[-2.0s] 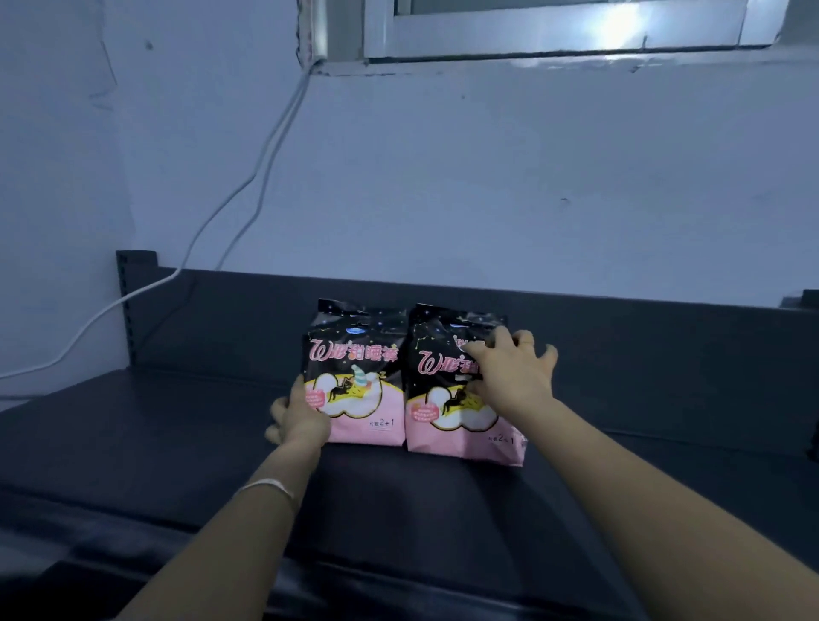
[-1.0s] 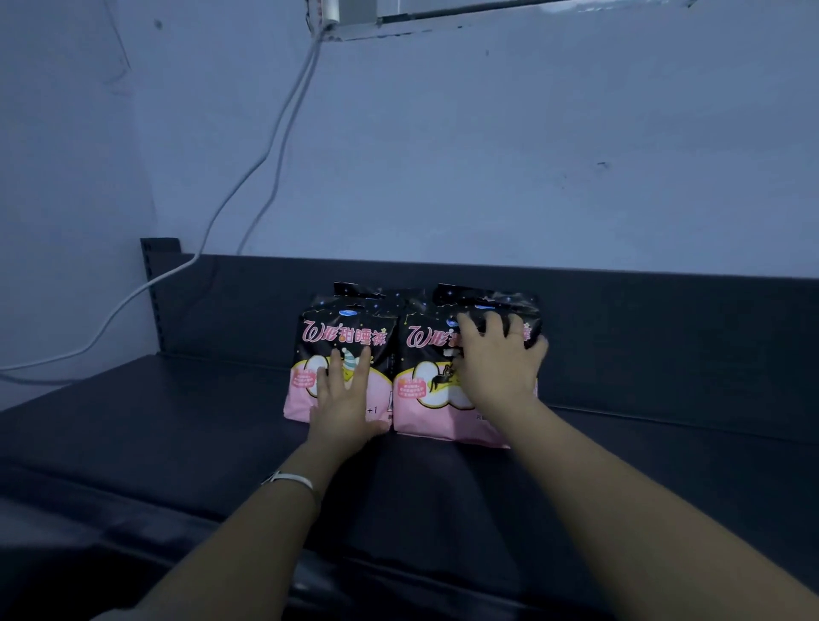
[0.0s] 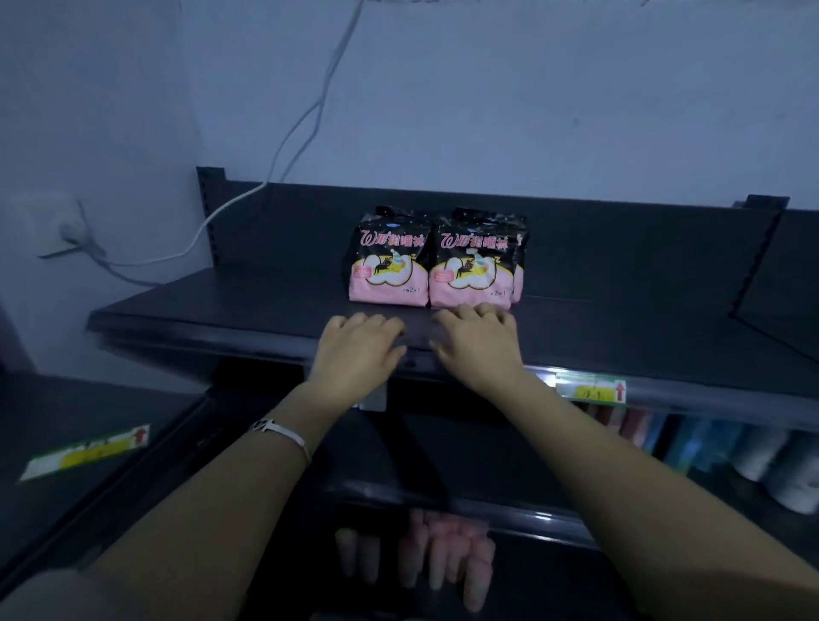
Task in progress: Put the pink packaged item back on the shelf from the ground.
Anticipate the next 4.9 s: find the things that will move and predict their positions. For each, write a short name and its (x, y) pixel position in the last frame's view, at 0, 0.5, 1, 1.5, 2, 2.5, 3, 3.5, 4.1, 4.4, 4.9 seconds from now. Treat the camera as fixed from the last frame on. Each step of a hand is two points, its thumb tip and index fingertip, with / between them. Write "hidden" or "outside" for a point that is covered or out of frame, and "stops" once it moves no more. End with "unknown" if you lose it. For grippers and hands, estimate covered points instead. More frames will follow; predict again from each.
pink and black pad pack: hidden hidden outside outside outside outside outside outside outside outside (394, 513)
pink and black pad pack: hidden outside outside outside outside outside outside outside outside outside (541, 437)
left hand: (405, 340)/(402, 323) (402, 506)/(395, 485) outside outside outside outside outside outside outside outside (388, 481)/(291, 445)
right hand: (430, 338)/(436, 311) (462, 491)/(453, 447) outside/(420, 592) outside outside outside outside outside outside outside (550, 454)/(550, 464)

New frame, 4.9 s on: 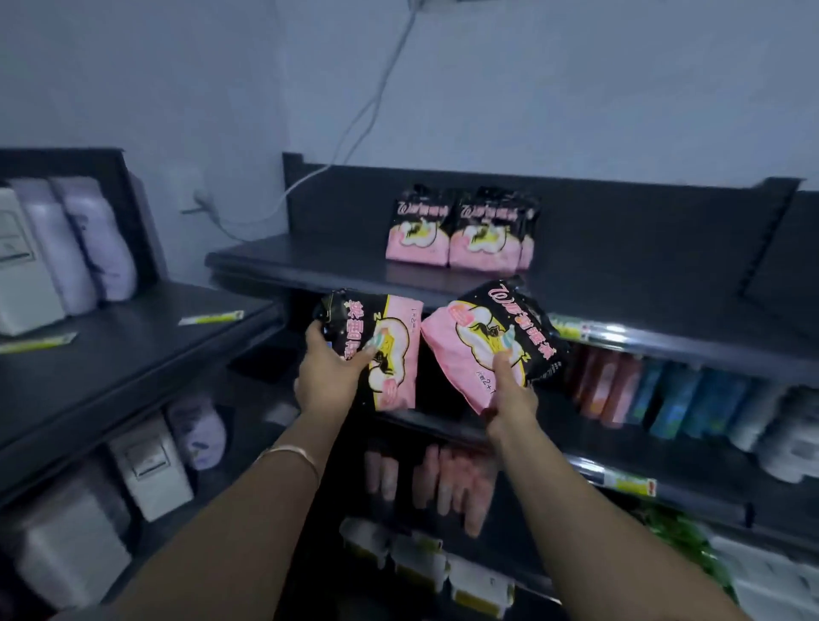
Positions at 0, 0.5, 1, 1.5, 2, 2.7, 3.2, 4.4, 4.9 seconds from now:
pink and black pad pack: (372, 350) (413, 234) (427, 231) (428, 235) (426, 239) stops
pink and black pad pack: (493, 343) (517, 233) (503, 245) (501, 255) stops
left hand: (375, 342)/(322, 319) (413, 228)/(397, 189) (433, 218)/(442, 193) (431, 225)/(454, 193) (458, 260)/(453, 211) (447, 253)/(452, 217) (433, 279)/(440, 255) (242, 409)/(242, 392) (284, 491)/(286, 472)
right hand: (495, 352)/(500, 365) (523, 238)/(539, 239) (510, 242)/(526, 243) (513, 262)/(526, 257) (502, 261)/(507, 212) (498, 256)/(498, 224) (488, 257)/(486, 231) (300, 380)/(301, 356) (326, 450)/(325, 430)

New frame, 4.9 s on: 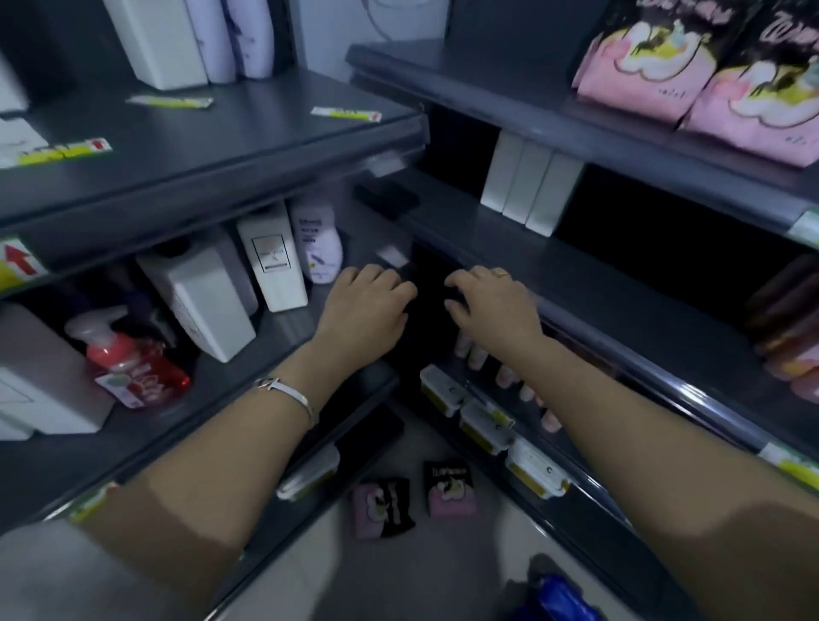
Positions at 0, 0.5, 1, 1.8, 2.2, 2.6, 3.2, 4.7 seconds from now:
pink and black pad pack: (383, 507) (383, 507) (383, 507) (383, 507) (387, 504) (382, 512) (396, 493) outside
pink and black pad pack: (449, 488) (449, 488) (449, 488) (449, 488) (445, 490) (443, 493) (458, 489) outside
left hand: (392, 320)/(397, 302) (408, 442)/(407, 431) (392, 527)/(397, 502) (403, 504)/(409, 483) (401, 501)/(395, 467) (396, 507)/(393, 488) (402, 470)/(390, 463) outside
right hand: (445, 295)/(448, 273) (458, 404)/(456, 389) (441, 478)/(441, 463) (442, 496)/(441, 471) (440, 498)/(440, 458) (436, 494)/(437, 467) (442, 478)/(456, 459) outside

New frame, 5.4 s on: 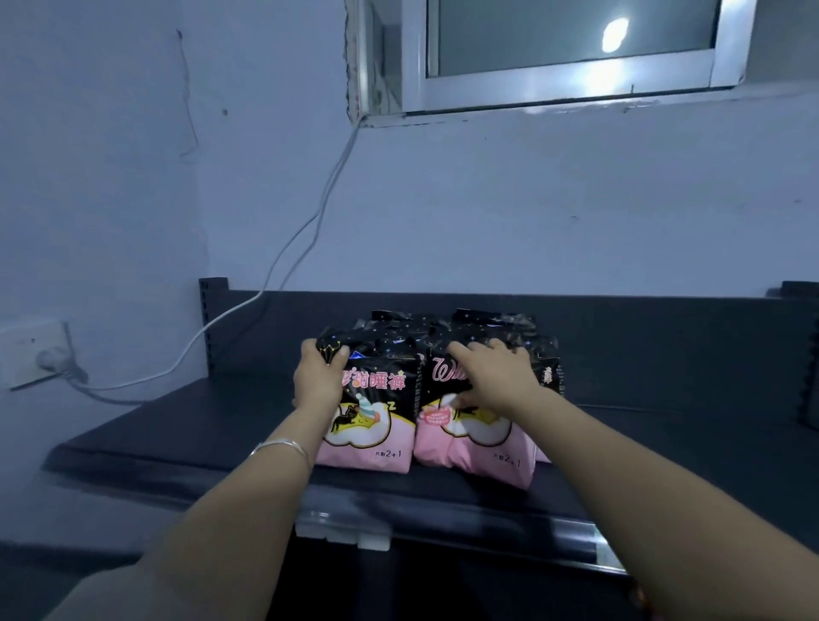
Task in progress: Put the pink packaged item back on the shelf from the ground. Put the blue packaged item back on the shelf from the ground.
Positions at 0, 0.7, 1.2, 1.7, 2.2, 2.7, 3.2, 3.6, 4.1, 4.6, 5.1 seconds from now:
left hand: (341, 344)/(326, 345) (409, 421)/(374, 351) (397, 400)/(357, 339) (421, 429)/(409, 348) (452, 384)/(456, 361) (673, 460)/(658, 419) outside outside outside outside outside
right hand: (447, 400)/(450, 350) (439, 424)/(453, 338) (443, 440)/(453, 349) (442, 437)/(446, 349) (470, 395)/(481, 362) (686, 466)/(689, 419) outside outside outside outside outside

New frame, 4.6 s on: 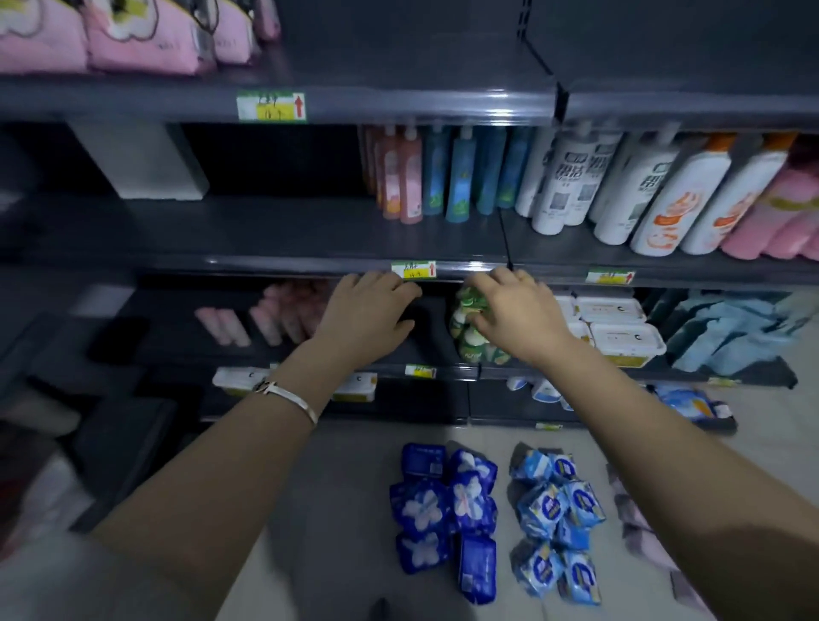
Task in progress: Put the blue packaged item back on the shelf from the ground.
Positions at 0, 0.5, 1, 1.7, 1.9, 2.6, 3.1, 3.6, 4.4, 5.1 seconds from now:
dark blue pad pack: (421, 507) (421, 507) (421, 507) (421, 507) (421, 507) (421, 507) (422, 506) (425, 502) (420, 406) (370, 204)
dark blue pad pack: (470, 501) (470, 501) (470, 501) (470, 501) (470, 501) (470, 501) (464, 494) (468, 486) (490, 387) (559, 175)
left hand: (415, 315)/(420, 282) (414, 368)/(419, 339) (430, 422)/(430, 392) (434, 509)/(429, 480) (436, 536)/(428, 505) (440, 531)/(432, 493) (441, 525)/(431, 479) (439, 516)/(431, 473) (436, 402)/(407, 348) (441, 133)/(324, 65)
right hand: (467, 311)/(467, 274) (457, 369)/(456, 337) (476, 412)/(468, 385) (472, 481)/(461, 455) (465, 504)/(454, 474) (452, 518)/(460, 473) (446, 516)/(465, 472) (457, 507)/(468, 466) (472, 396)/(483, 339) (534, 156)/(586, 48)

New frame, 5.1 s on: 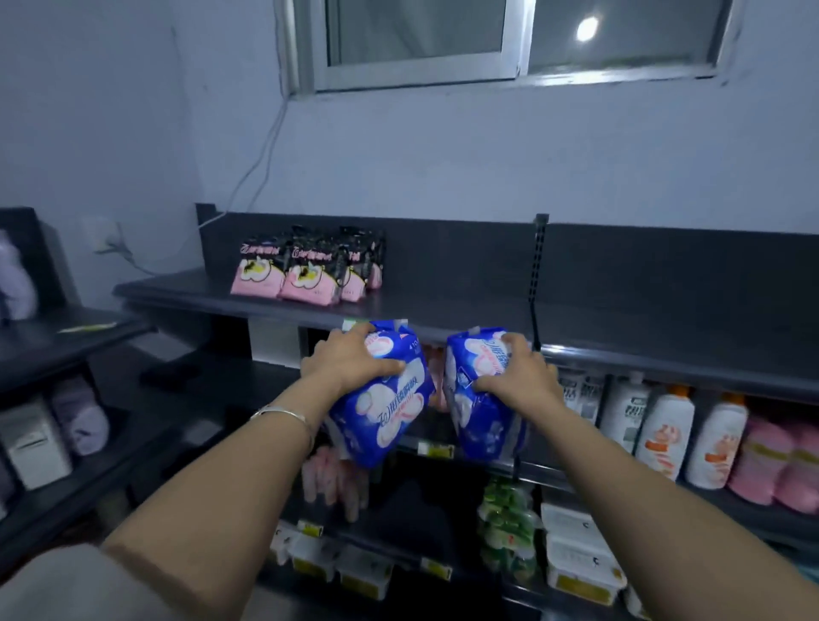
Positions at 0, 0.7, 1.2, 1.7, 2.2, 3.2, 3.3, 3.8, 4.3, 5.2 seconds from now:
dark blue pad pack: (380, 392) (437, 282) (438, 272) (442, 284) (445, 289) (445, 280) stops
dark blue pad pack: (482, 393) (516, 286) (503, 275) (492, 286) (499, 287) stops
left hand: (411, 368)/(377, 333) (458, 255)/(427, 233) (463, 247)/(436, 232) (455, 264)/(451, 251) (443, 278)/(462, 255) (466, 259)/(467, 244) (468, 263)/(470, 253) (492, 294)/(489, 288) (446, 307)/(446, 293) (423, 471)/(428, 446)
right hand: (472, 382)/(504, 336) (512, 273)/(540, 241) (498, 264)/(520, 239) (481, 272)/(491, 258) (493, 275)/(488, 254) (492, 275)/(501, 254) (495, 275)/(503, 258) (508, 291)/(511, 282) (497, 307)/(499, 290) (513, 455)/(512, 431)

